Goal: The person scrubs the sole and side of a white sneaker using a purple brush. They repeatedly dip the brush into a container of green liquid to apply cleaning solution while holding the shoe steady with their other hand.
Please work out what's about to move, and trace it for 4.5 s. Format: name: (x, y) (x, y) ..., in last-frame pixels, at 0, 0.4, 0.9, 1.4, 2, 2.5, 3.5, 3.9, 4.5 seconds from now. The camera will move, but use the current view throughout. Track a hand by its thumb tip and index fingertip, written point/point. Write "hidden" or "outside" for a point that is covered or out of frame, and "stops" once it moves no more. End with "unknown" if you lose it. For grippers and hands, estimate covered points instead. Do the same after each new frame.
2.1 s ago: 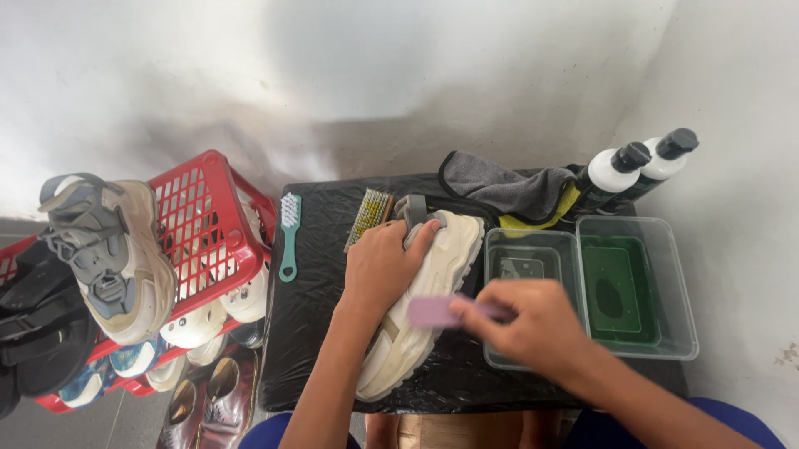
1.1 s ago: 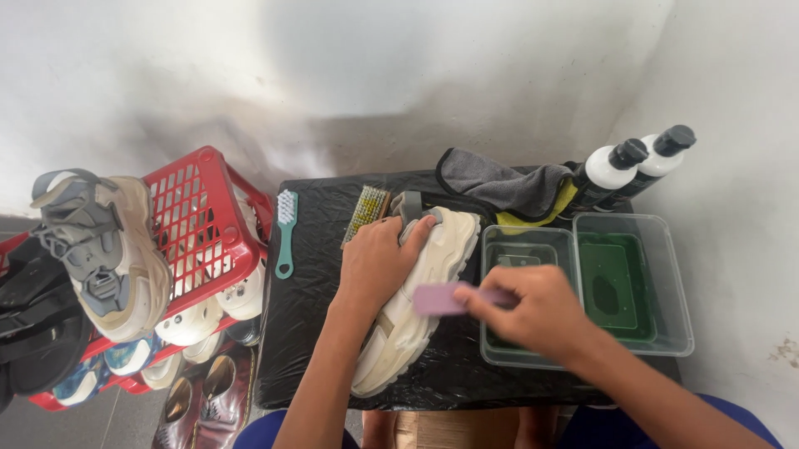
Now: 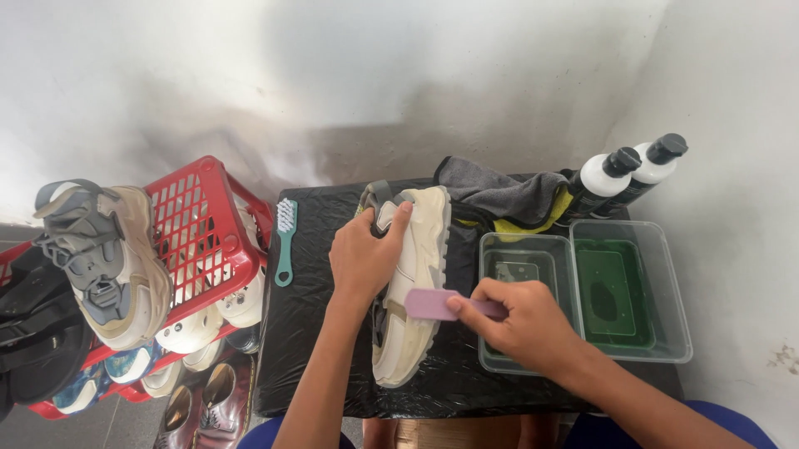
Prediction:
purple scrub brush: (454, 306) (453, 301) (454, 306) (447, 317) (431, 355) (443, 353) (453, 346) (448, 354) (446, 358)
left hand: (405, 205)/(371, 246) (406, 211)/(385, 234) (407, 209)/(385, 232) (401, 211)/(382, 244) stops
right hand: (454, 307)/(478, 323) (452, 301)/(474, 311) (452, 311)/(475, 321) (451, 322)/(467, 326) (432, 361)/(463, 356) (438, 361)/(472, 350) (449, 347)/(493, 341) (442, 362)/(478, 350) (440, 364)/(476, 352)

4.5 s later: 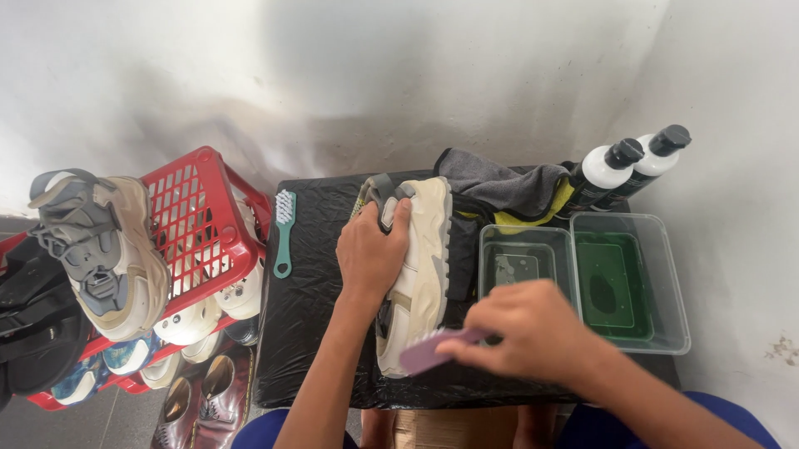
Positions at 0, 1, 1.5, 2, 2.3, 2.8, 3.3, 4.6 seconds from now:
purple scrub brush: (447, 347) (439, 357) (468, 311) (452, 330) (463, 308) (452, 326) (469, 290) (462, 294)
left hand: (405, 203)/(385, 235) (406, 199)/(388, 221) (410, 202)/(388, 229) (405, 200)/(390, 228) (408, 203)/(388, 231) (405, 200)/(387, 219) (410, 202)/(390, 227) (408, 201)/(385, 215)
right hand: (440, 353)/(477, 341) (436, 357)/(469, 346) (464, 309)/(494, 302) (451, 335)/(477, 325) (460, 313)/(484, 307) (450, 329)/(475, 320) (470, 286)/(496, 286) (460, 298)/(481, 299)

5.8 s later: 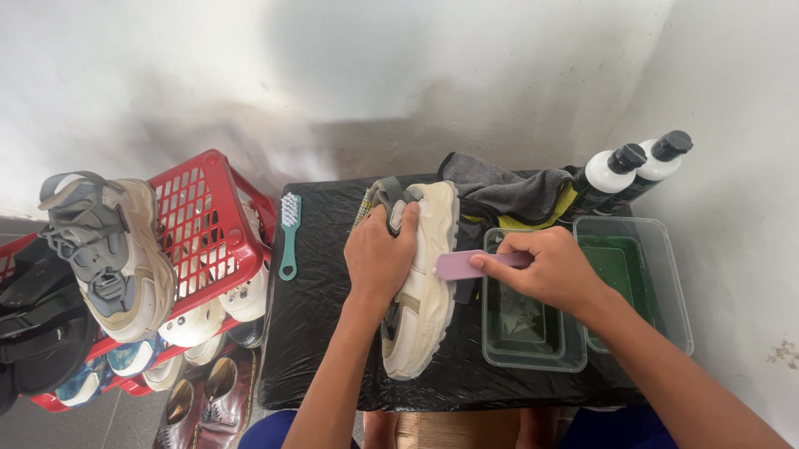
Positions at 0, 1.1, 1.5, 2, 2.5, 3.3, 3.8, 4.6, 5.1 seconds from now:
purple scrub brush: (482, 263) (537, 263) (487, 294) (457, 336) (445, 356) (448, 347) (469, 304) (475, 269) (460, 298)
left hand: (413, 205)/(395, 231) (411, 207)/(393, 238) (413, 204)/(395, 231) (411, 203)/(395, 231) (410, 208)/(391, 240) (413, 205)/(387, 215) (415, 206)/(390, 215) (413, 206)/(388, 215) (413, 205)/(383, 210)
right hand: (481, 260)/(501, 269) (528, 257)/(565, 281) (488, 288)/(519, 299) (457, 339)/(483, 332) (442, 364)/(468, 353) (447, 349)/(475, 340) (463, 302)/(491, 301) (474, 263)/(496, 276) (456, 297)/(480, 305)

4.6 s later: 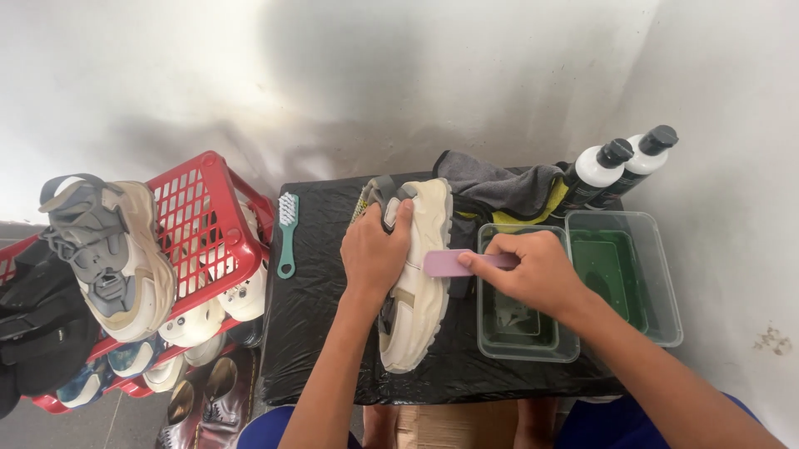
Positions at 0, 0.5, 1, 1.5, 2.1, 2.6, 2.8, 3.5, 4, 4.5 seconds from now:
purple scrub brush: (469, 263) (455, 291) (445, 321) (443, 337) (429, 371) (445, 350) (435, 366) (452, 338) (436, 368) (434, 372)
left hand: (408, 202)/(384, 213) (408, 201)/(379, 208) (408, 200)/(379, 206) (408, 205)/(389, 237) stops
right hand: (468, 257)/(489, 270) (451, 291)/(475, 298) (444, 323)/(469, 319) (436, 344)/(471, 333) (418, 376)/(471, 365) (436, 356)/(474, 344) (426, 372)/(465, 362) (447, 344)/(475, 334) (427, 373)/(459, 366) (422, 376)/(476, 362)

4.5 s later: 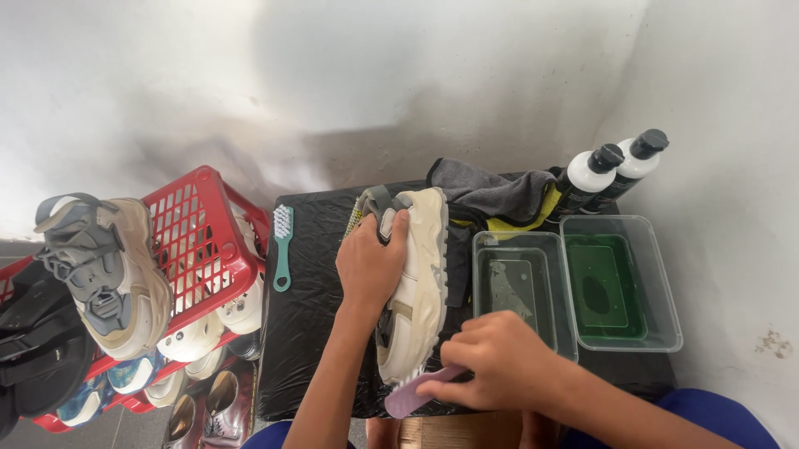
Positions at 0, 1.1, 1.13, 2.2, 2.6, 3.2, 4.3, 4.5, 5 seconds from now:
purple scrub brush: (429, 385) (449, 324) (444, 335) (460, 283) (453, 290) (459, 273) (457, 262) (465, 249) (460, 258)
left hand: (403, 215)/(383, 248) (406, 214)/(382, 227) (405, 214)/(383, 227) (404, 212)/(386, 232) (404, 213)/(383, 227) (401, 213)/(382, 227) (401, 212)/(383, 230) (401, 213)/(376, 224) (402, 214)/(376, 219)
right hand: (418, 390)/(472, 373) (444, 329)/(469, 317) (442, 333)/(468, 321) (456, 286)/(478, 291) (450, 296)/(471, 298) (456, 279)/(478, 289) (453, 263)/(482, 284) (461, 242)/(492, 272) (457, 251)/(484, 283)

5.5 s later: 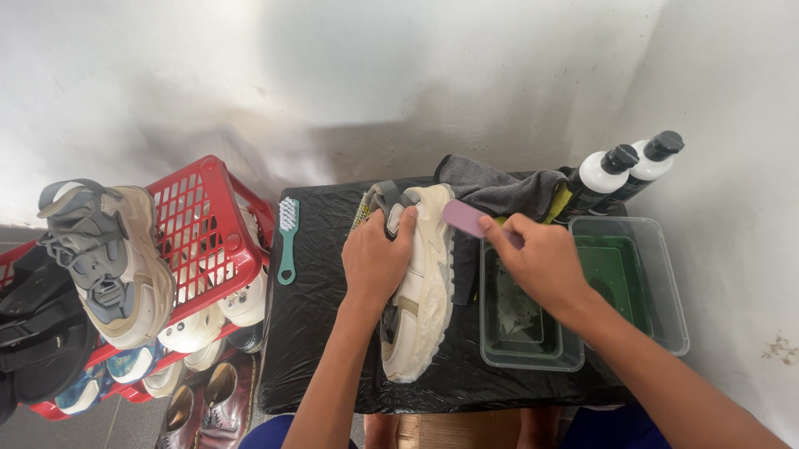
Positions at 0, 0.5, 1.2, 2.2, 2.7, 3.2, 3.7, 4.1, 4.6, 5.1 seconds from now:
purple scrub brush: (483, 227) (461, 255) (468, 232) (467, 252) (465, 283) (464, 276) (458, 313) (447, 351) (442, 361) (452, 332)
left hand: (415, 211)/(388, 220) (414, 210)/(394, 236) (417, 211)/(395, 236) (416, 210)/(394, 238) (418, 212)/(395, 238) (418, 211)/(395, 237) (416, 212)/(394, 240) (412, 212)/(393, 243) (411, 213)/(391, 245) (414, 211)/(393, 238)
right hand: (484, 224)/(504, 257) (461, 255)/(486, 277) (467, 231)/(488, 259) (465, 245)/(494, 271) (465, 277)/(499, 295) (464, 271)/(495, 291) (451, 329)/(484, 330) (439, 368)/(476, 358) (442, 359)/(479, 352) (457, 320)/(484, 315)

